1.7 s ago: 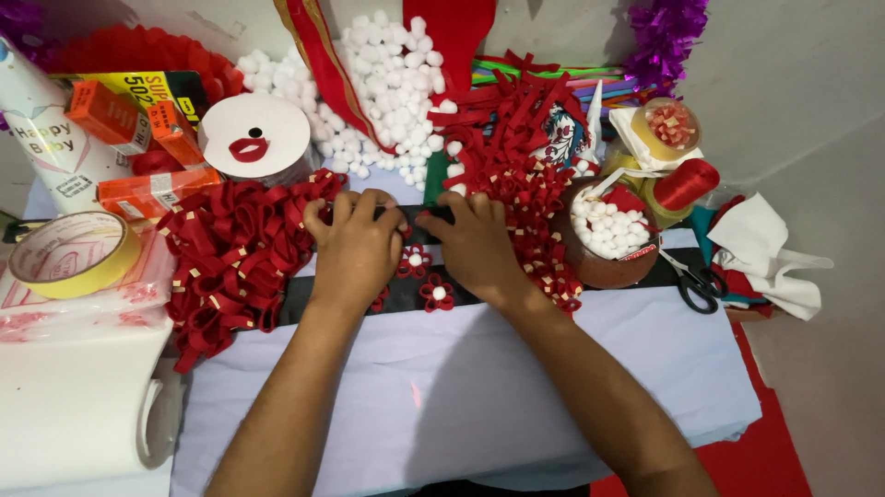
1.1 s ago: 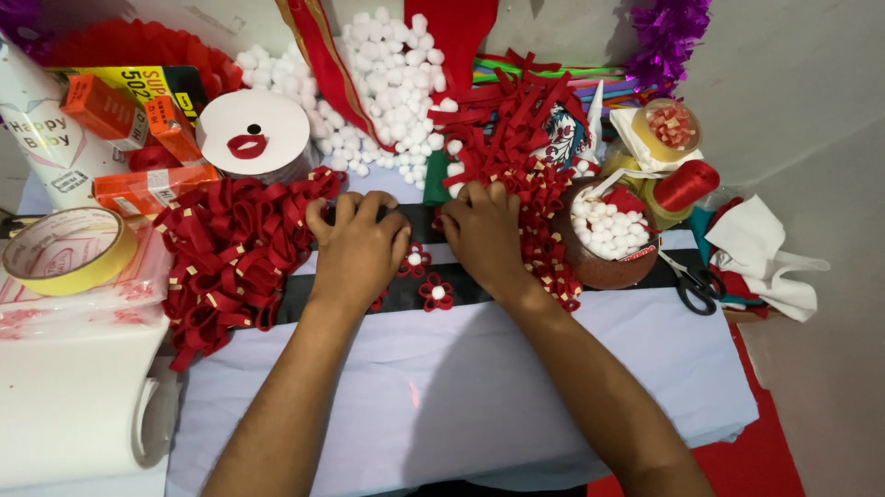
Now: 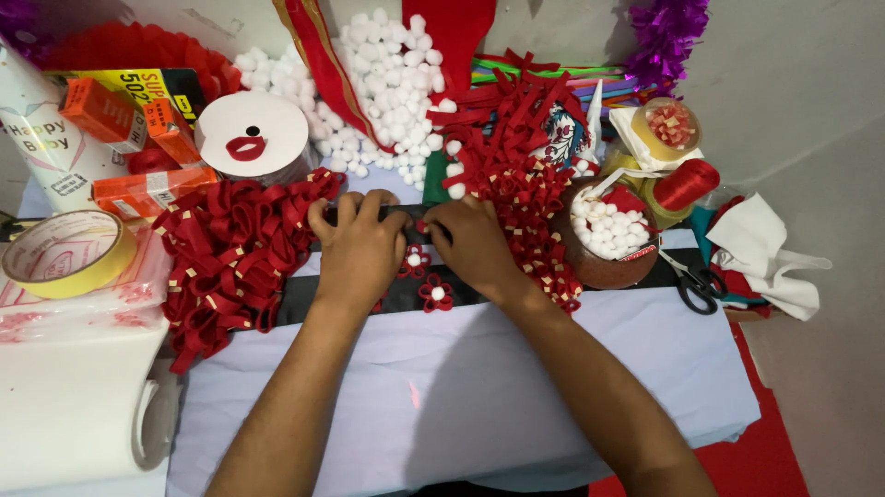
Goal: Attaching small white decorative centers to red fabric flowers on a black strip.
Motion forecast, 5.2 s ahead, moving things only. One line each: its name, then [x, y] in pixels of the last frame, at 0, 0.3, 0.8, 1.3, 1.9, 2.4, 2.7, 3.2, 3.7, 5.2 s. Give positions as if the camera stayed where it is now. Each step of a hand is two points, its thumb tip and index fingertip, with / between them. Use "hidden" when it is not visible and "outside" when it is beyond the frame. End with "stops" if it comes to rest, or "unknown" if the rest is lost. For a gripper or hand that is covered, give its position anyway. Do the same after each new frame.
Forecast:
left hand: [394, 225]/[400, 224] [388, 228]/[397, 227] [391, 227]/[394, 224] [394, 229]/[400, 226] [380, 220]/[388, 217] [386, 228]/[389, 227] [390, 226]/[390, 228] [403, 225]/[412, 213] [405, 227]/[408, 217] [415, 224]/[425, 218]
right hand: [432, 225]/[424, 223] [424, 230]/[424, 225] [424, 224]/[419, 221] [429, 224]/[423, 221] [440, 217]/[428, 214] [427, 224]/[423, 222] [429, 223]/[426, 221] [449, 215]/[437, 213] [445, 222]/[442, 222] [523, 171]/[533, 190]

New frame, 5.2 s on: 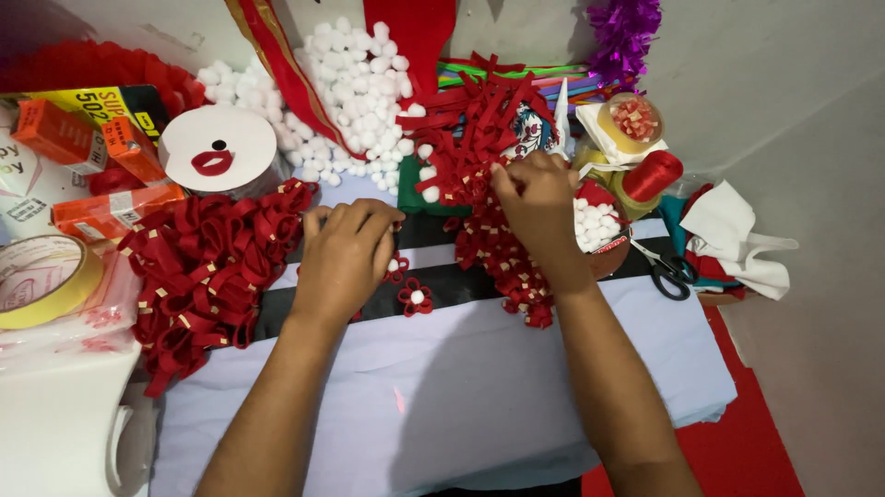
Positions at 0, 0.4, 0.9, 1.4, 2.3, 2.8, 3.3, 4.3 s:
small red fabric petal loop: hidden hidden [459, 201] [463, 187] [416, 230] [415, 227] [406, 219] [415, 226]
left hand: [388, 231]/[398, 224] [386, 228]/[391, 223] [385, 227]/[393, 221] [403, 231]/[409, 213] [424, 246]/[416, 218] [411, 237]/[409, 226] [401, 229]/[398, 220] [410, 248]/[412, 220]
right hand: [493, 172]/[504, 190] [476, 226]/[478, 217] [470, 194]/[457, 187] [466, 188]/[468, 184] [421, 223]/[420, 224] [425, 214]/[418, 217] [458, 229]/[458, 237] [418, 228]/[417, 226]

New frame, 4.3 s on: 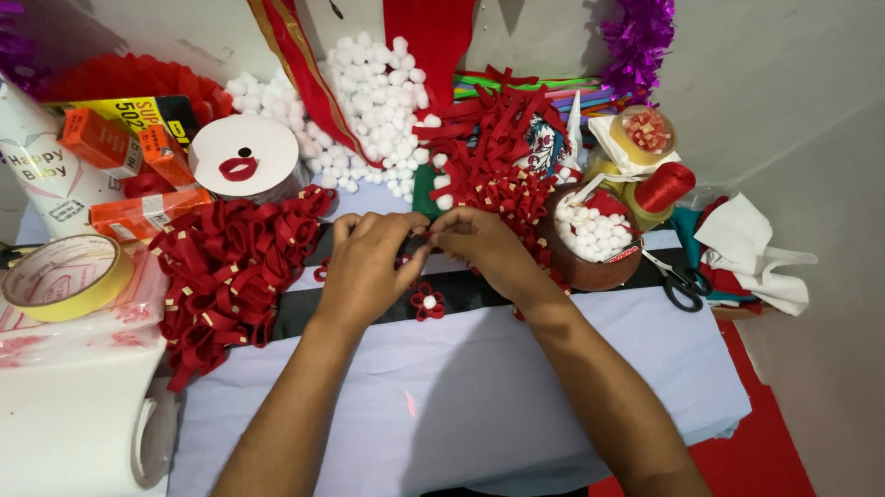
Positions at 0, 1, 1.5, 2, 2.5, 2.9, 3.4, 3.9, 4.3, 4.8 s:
small red fabric petal loop: [427, 232] [417, 232] [419, 238] [408, 227] stops
left hand: [422, 253]/[425, 226] [423, 246]/[418, 225] [423, 252]/[423, 225] [388, 228]/[380, 222] [387, 240]/[387, 235] [386, 238]/[386, 233] [386, 239]/[386, 230] [392, 242]/[402, 233] [387, 237]/[397, 224] [383, 232]/[391, 222]
right hand: [430, 234]/[429, 231] [437, 226]/[429, 213] [429, 240]/[421, 231] [434, 237]/[436, 234] [428, 241]/[426, 241] [426, 239]/[424, 238] [420, 236]/[417, 237] [425, 239]/[421, 237] [430, 235]/[420, 232] [505, 181]/[495, 176]

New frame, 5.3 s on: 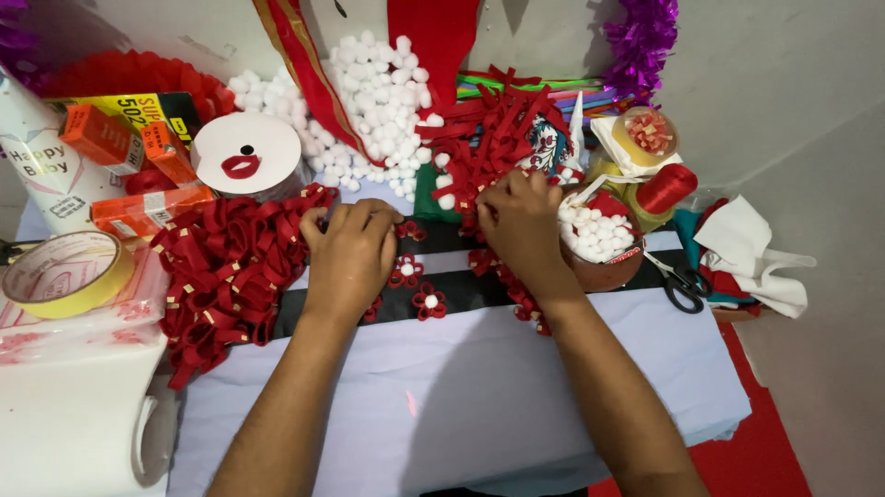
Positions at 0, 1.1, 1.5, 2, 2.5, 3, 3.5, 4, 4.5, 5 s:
small red fabric petal loop: hidden [494, 199] [464, 204] [487, 185] [434, 222] [425, 222] [423, 224] [419, 234] stops
left hand: [386, 225]/[393, 223] [388, 228]/[396, 224] [402, 225]/[406, 216] [407, 227]/[415, 217] [425, 244]/[426, 218] [419, 235]/[422, 220] [421, 240]/[422, 218] [410, 230]/[411, 212] [409, 234]/[414, 219] [408, 233]/[414, 221]
right hand: [483, 208]/[484, 206] [483, 198]/[488, 194] [475, 194]/[469, 188] [498, 187]/[498, 181] [441, 219]/[435, 215] [443, 227]/[433, 208] [434, 230]/[428, 215] [496, 192]/[497, 187] [481, 215]/[469, 207] [490, 220]/[491, 214]

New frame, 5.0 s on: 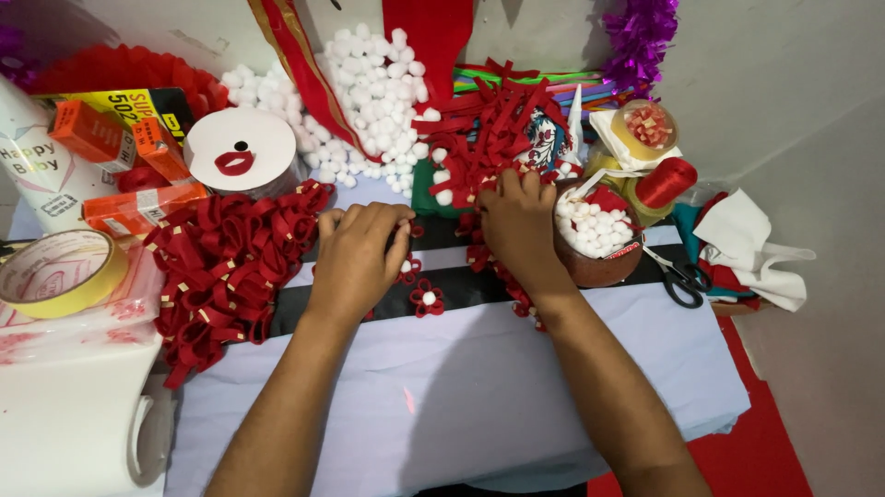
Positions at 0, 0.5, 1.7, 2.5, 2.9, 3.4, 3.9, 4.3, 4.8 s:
left hand: [405, 230]/[411, 217] [405, 231]/[410, 220] [380, 218]/[384, 210] [413, 239]/[411, 228] [414, 241]/[410, 230] [409, 240]/[407, 233] [394, 240]/[392, 233] [395, 241]/[393, 234] [374, 233]/[383, 241]
right hand: [488, 216]/[489, 210] [484, 206]/[488, 203] [440, 233]/[440, 235] [426, 234]/[422, 220] [427, 233]/[420, 224] [426, 226]/[423, 220] [435, 219]/[429, 216] stops

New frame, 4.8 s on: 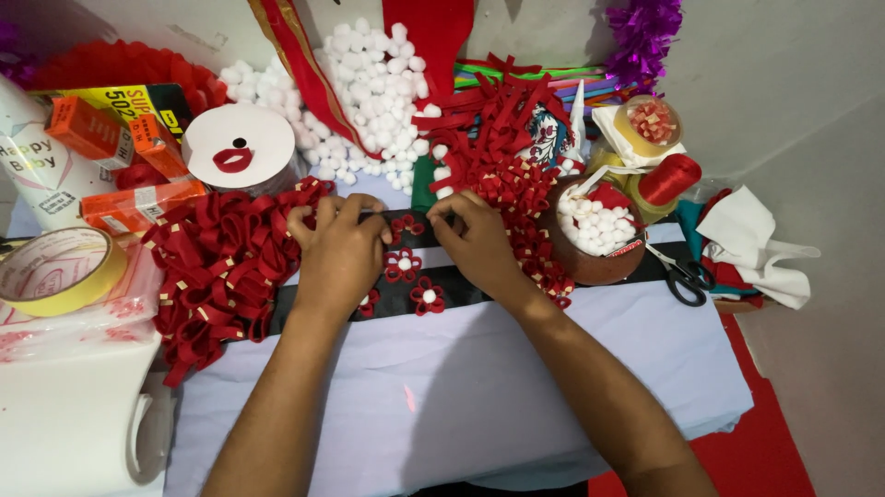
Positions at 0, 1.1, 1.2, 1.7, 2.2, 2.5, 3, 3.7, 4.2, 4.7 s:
left hand: [373, 231]/[382, 239] [367, 239]/[380, 245] [369, 239]/[382, 244] [395, 223]/[403, 215] [406, 234]/[407, 232] stops
right hand: [434, 218]/[429, 216] [434, 218]/[429, 216] [434, 219]/[429, 217] [529, 154]/[528, 175] [481, 212]/[472, 197] [506, 190]/[510, 189] [470, 208]/[466, 185] [516, 165]/[507, 154] [521, 178]/[516, 173] [494, 204]/[491, 188]

